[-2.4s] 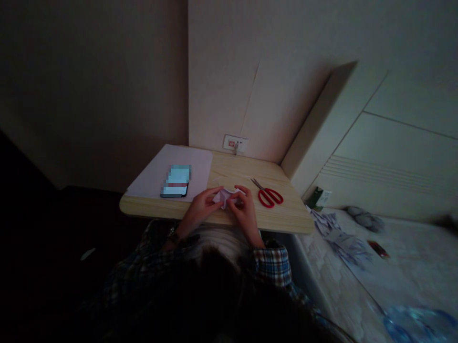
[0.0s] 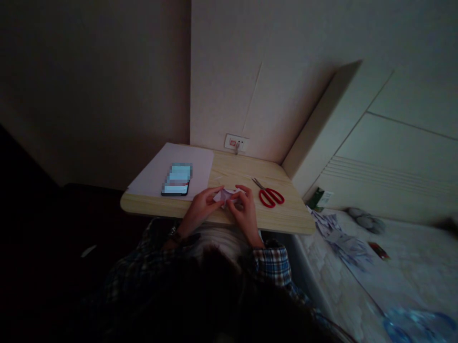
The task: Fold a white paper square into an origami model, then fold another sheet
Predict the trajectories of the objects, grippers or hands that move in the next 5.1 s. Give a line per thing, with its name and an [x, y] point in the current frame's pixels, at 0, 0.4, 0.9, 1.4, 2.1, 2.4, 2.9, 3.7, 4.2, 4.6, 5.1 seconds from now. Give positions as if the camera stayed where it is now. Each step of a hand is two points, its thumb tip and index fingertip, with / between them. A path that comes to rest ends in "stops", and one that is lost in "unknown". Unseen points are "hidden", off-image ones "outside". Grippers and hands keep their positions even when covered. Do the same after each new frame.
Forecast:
right hand: [229, 200]/[231, 202] [229, 201]/[231, 201] [228, 201]/[231, 202] [228, 202]/[231, 202] [228, 203]/[229, 203] [227, 201]/[226, 201] [231, 199]/[230, 200] [230, 199]/[229, 201] [230, 200]/[232, 189] [232, 199]/[232, 190] [229, 202]/[225, 197]

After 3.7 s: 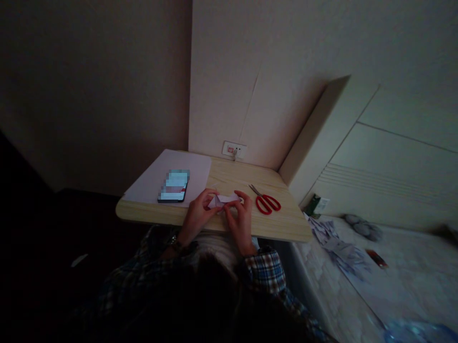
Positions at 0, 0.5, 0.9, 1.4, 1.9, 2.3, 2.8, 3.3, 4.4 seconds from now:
folded white origami paper: [223, 201] [220, 199] [221, 199] [222, 201] [219, 202] [219, 203] [219, 202] [219, 210] [222, 214]
left hand: [222, 206]/[218, 195] [218, 204]/[220, 189] [219, 203]/[220, 188] [221, 203]/[221, 191] [217, 200]/[220, 193] [218, 202]/[220, 194] [219, 204]/[219, 195] [215, 200]/[219, 190] [222, 208]/[224, 201]
right hand: [227, 206]/[225, 207] [227, 206]/[229, 196] [229, 206]/[229, 196] [225, 208]/[221, 203] [224, 209]/[219, 206] [223, 210]/[219, 207] [228, 205]/[234, 195] [227, 206]/[225, 202] [231, 204]/[230, 209]

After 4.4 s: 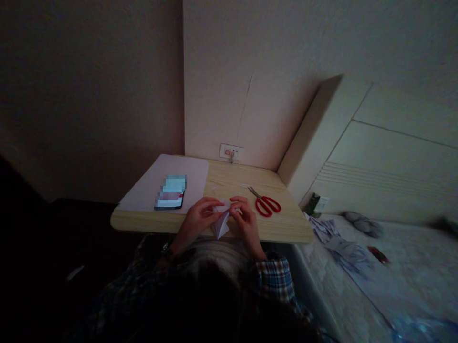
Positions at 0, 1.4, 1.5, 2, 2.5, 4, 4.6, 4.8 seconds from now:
right hand: [231, 208]/[230, 213] [228, 209]/[229, 216] [227, 210]/[227, 215] [230, 209]/[228, 218] [232, 208]/[230, 214] [229, 212]/[227, 214] [230, 216]/[222, 207] [229, 216]/[222, 207]

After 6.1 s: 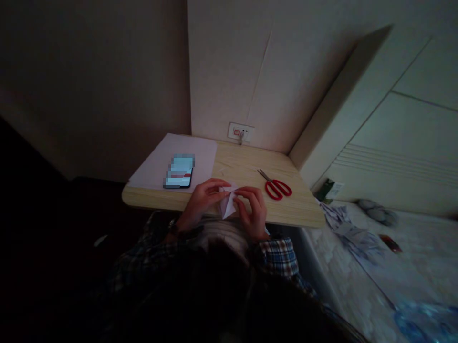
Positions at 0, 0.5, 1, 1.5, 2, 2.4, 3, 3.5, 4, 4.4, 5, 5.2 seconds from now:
left hand: [231, 193]/[231, 186] [230, 193]/[231, 187] [231, 194]/[232, 188] [231, 195]/[231, 189] [231, 196]/[232, 189] [231, 196]/[232, 190] [231, 198]/[231, 189] [232, 199]/[231, 186] [232, 196]/[227, 191] [232, 194]/[226, 192] [228, 190]/[224, 196] [229, 187]/[225, 191]
right hand: [236, 199]/[234, 194] [239, 200]/[234, 196] [240, 199]/[233, 195] [240, 200]/[233, 197] [241, 200]/[234, 199] [239, 199]/[233, 198] [236, 196]/[242, 186] [234, 195]/[241, 197] [236, 194]/[246, 200] [238, 192]/[243, 203] stops

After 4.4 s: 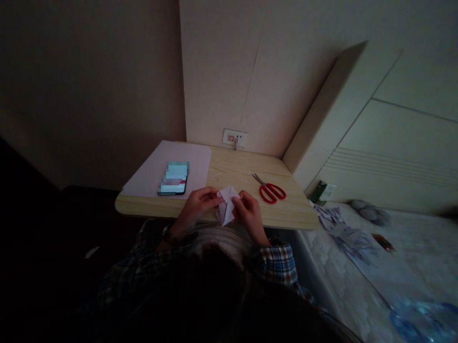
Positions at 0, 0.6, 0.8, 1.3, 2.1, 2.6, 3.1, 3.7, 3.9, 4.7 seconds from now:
folded white origami paper: [227, 205] [226, 205] [225, 203] [227, 202] [228, 201] [229, 200] [228, 196] [224, 191] [223, 189] [225, 195]
left hand: [226, 199]/[221, 197] [223, 195]/[218, 201] [223, 192]/[219, 196] [223, 192]/[221, 195] [229, 201]/[227, 199] [233, 202]/[230, 197] [231, 199]/[226, 193] [225, 193]/[221, 182] [224, 192]/[220, 183] [228, 199]/[223, 188]
right hand: [232, 197]/[238, 207] [232, 198]/[238, 211] [233, 197]/[237, 209] [236, 194]/[237, 208] [232, 198]/[233, 210] [230, 198]/[228, 202] [235, 195]/[234, 202] [229, 199]/[227, 207] [230, 197]/[228, 206] [232, 197]/[242, 187]

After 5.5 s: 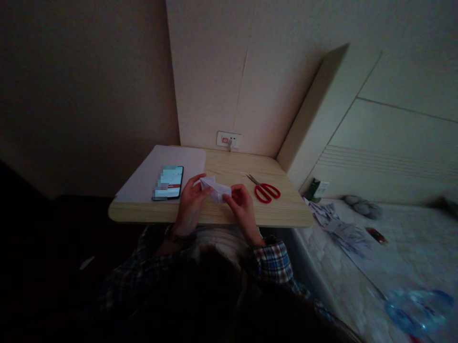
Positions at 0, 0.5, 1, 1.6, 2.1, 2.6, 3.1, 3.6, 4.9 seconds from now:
left hand: [214, 187]/[206, 175] [217, 188]/[213, 184] [219, 192]/[213, 186] [220, 194]/[214, 186] [221, 195]/[215, 185] [223, 196]/[216, 185] [224, 194]/[216, 195] [223, 194]/[218, 194] [225, 196]/[220, 195]
right hand: [223, 195]/[230, 192] [220, 195]/[228, 194] [223, 194]/[226, 200] [223, 194]/[225, 201] [227, 193]/[232, 202] [224, 195]/[229, 202] [224, 194]/[227, 199] [225, 194]/[230, 201] [225, 195]/[226, 196]

